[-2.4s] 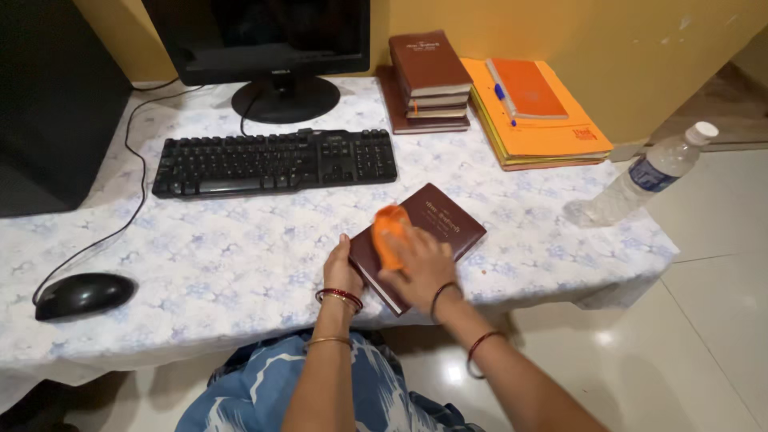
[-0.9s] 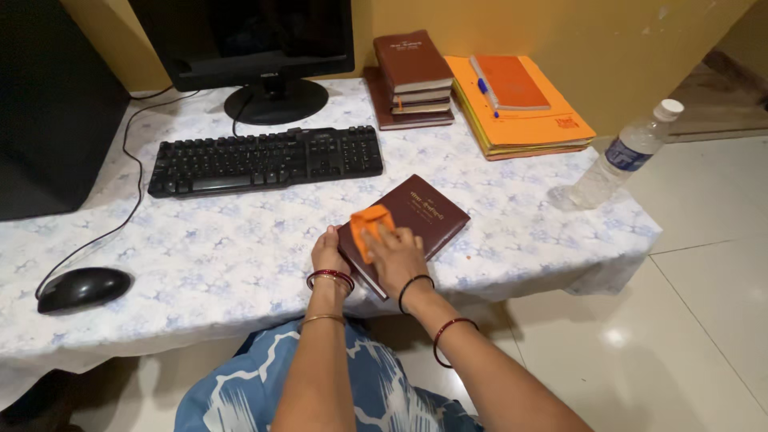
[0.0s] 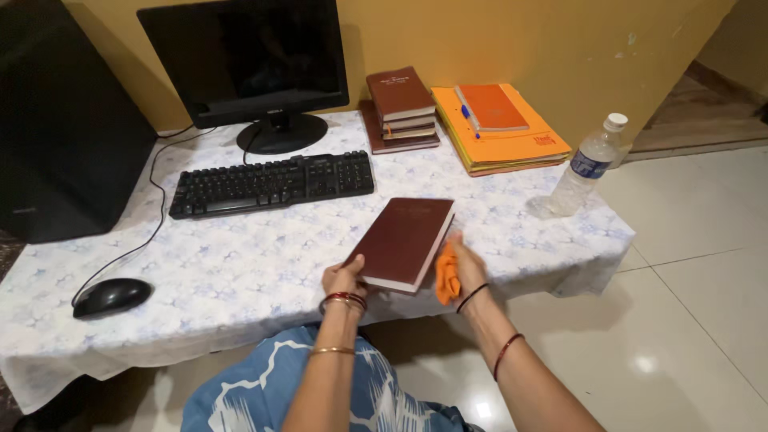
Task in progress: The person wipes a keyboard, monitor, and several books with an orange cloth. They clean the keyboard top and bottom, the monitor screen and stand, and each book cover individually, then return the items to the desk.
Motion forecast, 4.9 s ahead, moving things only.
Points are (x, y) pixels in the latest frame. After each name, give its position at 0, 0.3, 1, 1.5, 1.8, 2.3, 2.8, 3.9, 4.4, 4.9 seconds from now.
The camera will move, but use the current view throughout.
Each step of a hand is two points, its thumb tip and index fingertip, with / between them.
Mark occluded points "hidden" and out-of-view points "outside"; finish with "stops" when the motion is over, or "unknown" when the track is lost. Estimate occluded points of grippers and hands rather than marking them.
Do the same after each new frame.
orange cloth: (446, 275) (426, 231) (383, 238) (294, 234) (322, 200) (362, 222) (413, 234) (548, 238) (441, 188) (430, 139)
dark maroon book: (402, 244) (403, 220) (345, 264) (360, 258) (339, 269) (339, 265) (364, 235) (495, 215) (490, 211) (490, 211)
left hand: (363, 254)/(359, 258) (380, 253)/(368, 248) (312, 256)/(313, 253) (308, 262)/(304, 258) (308, 262)/(307, 260) (306, 260)/(307, 261) (330, 211)/(336, 211) (409, 233)/(410, 236) (385, 193)/(386, 193) (396, 150)/(383, 138)
right hand: (454, 236)/(446, 236) (409, 227)/(427, 199) (372, 238)/(383, 214) (304, 259)/(297, 243) (323, 224)/(324, 211) (358, 248)/(363, 227) (404, 226)/(404, 221) (524, 231)/(543, 228) (434, 161)/(453, 175) (424, 118)/(447, 113)

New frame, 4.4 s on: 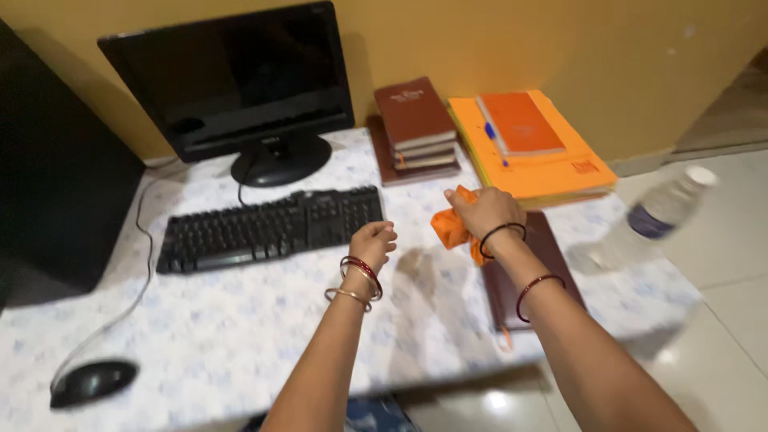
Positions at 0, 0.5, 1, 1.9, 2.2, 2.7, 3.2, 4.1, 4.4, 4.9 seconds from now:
orange cloth: (456, 226) (442, 157) (450, 155) (480, 278) (456, 280) (350, 279) (344, 271) (405, 263) (428, 284) (433, 304)
reddish-brown book with white lettering: (414, 112) (414, 112) (419, 114) (402, 259) (383, 281) (380, 280) (380, 287) (378, 285) (386, 276) (395, 275)
left hand: (390, 227)/(392, 225) (403, 168)/(388, 153) (415, 185)/(399, 162) (365, 275)/(370, 271) (343, 307)/(338, 289) (337, 312)/(333, 290) (339, 315)/(334, 295) (341, 306)/(327, 293) (356, 299)/(346, 268) (351, 332)/(347, 303)
right hand: (447, 197)/(470, 209) (435, 134)/(462, 125) (456, 129)/(464, 131) (486, 234)/(483, 239) (466, 256)/(459, 247) (352, 302)/(347, 273) (350, 291)/(334, 271) (401, 282)/(402, 255) (422, 263)/(420, 257) (421, 271)/(427, 271)

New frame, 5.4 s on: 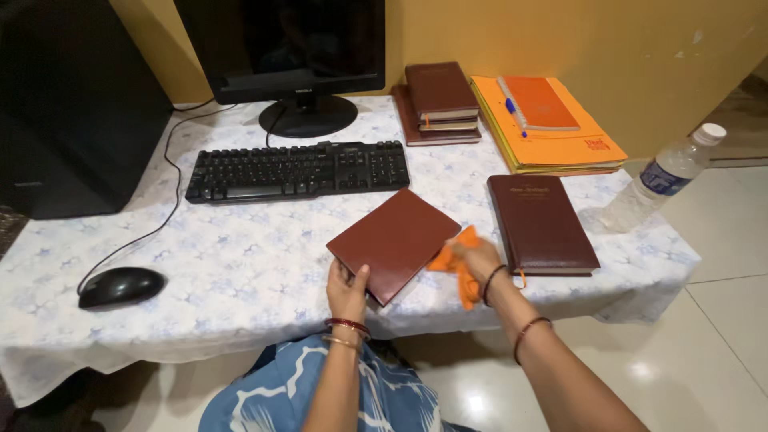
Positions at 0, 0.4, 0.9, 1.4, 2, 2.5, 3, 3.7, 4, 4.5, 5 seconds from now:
orange cloth: (457, 260) (376, 224) (350, 220) (397, 186) (438, 217) (459, 247) (487, 268) (585, 241) (601, 247) (601, 247) (561, 160)
reddish-brown book with white lettering: (394, 244) (392, 244) (397, 236) (381, 248) (381, 244) (391, 248) (421, 236) (522, 200) (541, 221) (543, 219) (536, 221)
left hand: (365, 265)/(350, 248) (350, 267)/(339, 246) (351, 270)/(337, 252) (348, 270)/(334, 251) (349, 267)/(336, 249) (358, 250)/(344, 237) (427, 267)/(451, 248) (475, 238)/(463, 220) (515, 249)/(505, 227) (515, 259)/(499, 233) (479, 234)/(463, 209)
right hand: (448, 241)/(450, 245) (366, 238)/(381, 215) (353, 248)/(341, 227) (392, 211)/(389, 190) (420, 245)/(430, 216) (461, 252)/(454, 226) (474, 219)/(460, 241) (566, 213)/(549, 205) (576, 233)/(585, 215) (575, 237)/(586, 214) (556, 168)/(557, 147)

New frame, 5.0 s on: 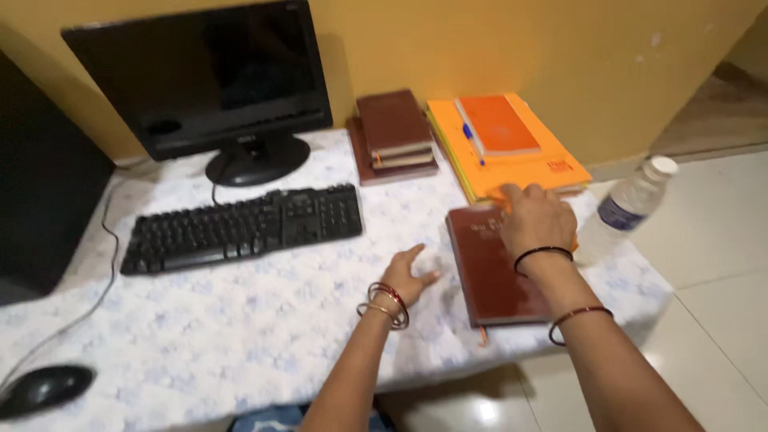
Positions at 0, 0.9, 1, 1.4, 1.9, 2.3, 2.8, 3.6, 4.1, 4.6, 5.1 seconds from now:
orange cloth: (510, 197) (450, 179) (448, 179) (447, 175) (449, 176) (447, 175) (445, 167) (385, 257) (293, 269) (356, 226) (399, 222)
dark maroon book: (394, 121) (394, 121) (394, 121) (390, 123) (398, 123) (398, 124) (361, 149) (343, 293) (373, 273) (349, 289) (344, 283)
left hand: (437, 272)/(420, 244) (389, 193)/(355, 175) (384, 180)/(354, 169) (374, 157)/(369, 165) (388, 148)/(377, 163) (391, 147)/(386, 156) (329, 169)/(332, 172) (295, 294)/(304, 283) (304, 294)/(309, 278) (308, 298)/(304, 281) (306, 297)/(299, 280)
right hand: (505, 206)/(505, 183) (457, 164)/(457, 163) (453, 165)/(452, 162) (454, 161)/(453, 159) (456, 161)/(454, 161) (454, 161)/(452, 161) (449, 156)/(454, 149) (382, 268)/(389, 238) (289, 307)/(291, 279) (354, 255)/(351, 230) (384, 246)/(395, 220)

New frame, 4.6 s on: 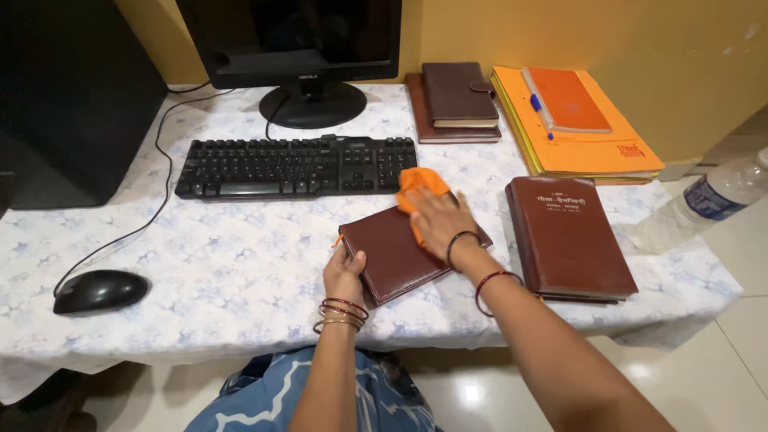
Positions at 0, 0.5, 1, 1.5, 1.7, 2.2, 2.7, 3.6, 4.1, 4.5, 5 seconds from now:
orange cloth: (420, 188) (463, 189) (499, 209) (494, 227) (496, 208) (473, 214) (405, 233) (358, 220) (447, 200) (479, 221) (486, 240)
dark maroon book: (406, 250) (400, 243) (428, 235) (436, 240) (432, 247) (421, 252) (417, 253) (423, 256) (406, 259) (415, 256) (417, 263)
left hand: (363, 254)/(360, 237) (361, 252)/(353, 236) (389, 258)/(366, 224) (373, 275)/(365, 234) (354, 259)/(357, 231) (371, 267)/(343, 249) (355, 261)/(348, 251) (350, 266)/(342, 250) (351, 265)/(336, 253) (353, 264)/(338, 252) (380, 248)/(370, 241)
right hand: (415, 216)/(412, 192) (445, 212)/(457, 188) (499, 205)/(503, 200) (505, 204)/(493, 206) (498, 214)/(488, 205) (480, 232)/(477, 206) (410, 237)/(416, 204) (358, 247)/(349, 222) (440, 230)/(438, 201) (468, 242)/(470, 213) (489, 258)/(487, 238)

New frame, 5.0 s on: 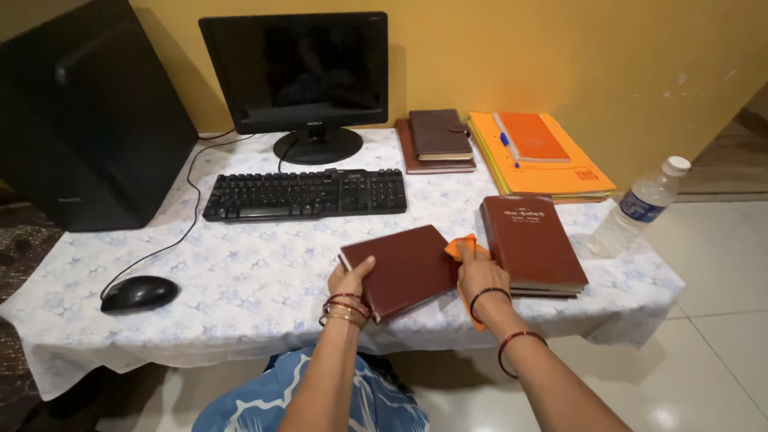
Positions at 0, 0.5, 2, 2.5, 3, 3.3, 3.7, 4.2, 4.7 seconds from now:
orange cloth: (462, 250) (493, 263) (496, 227) (555, 308) (563, 307) (605, 322) (619, 318) (606, 315) (612, 320)
dark maroon book: (402, 270) (404, 238) (413, 247) (490, 240) (547, 226) (540, 232) (538, 235) stops
left hand: (370, 259)/(363, 255) (372, 236)/(357, 228) (354, 239)/(370, 229) (391, 224)/(439, 225) (503, 246)/(480, 240) (521, 286)/(499, 249) (518, 277)/(501, 248) (506, 275)/(500, 263) (508, 279)/(501, 273)
right hand: (464, 265)/(463, 249) (483, 244)/(488, 242) (489, 228)/(489, 204) (548, 234)/(524, 229) (568, 253)/(566, 254) (585, 274)/(585, 279) (571, 284)/(589, 239) (573, 284)/(588, 260) (582, 285)/(590, 264)

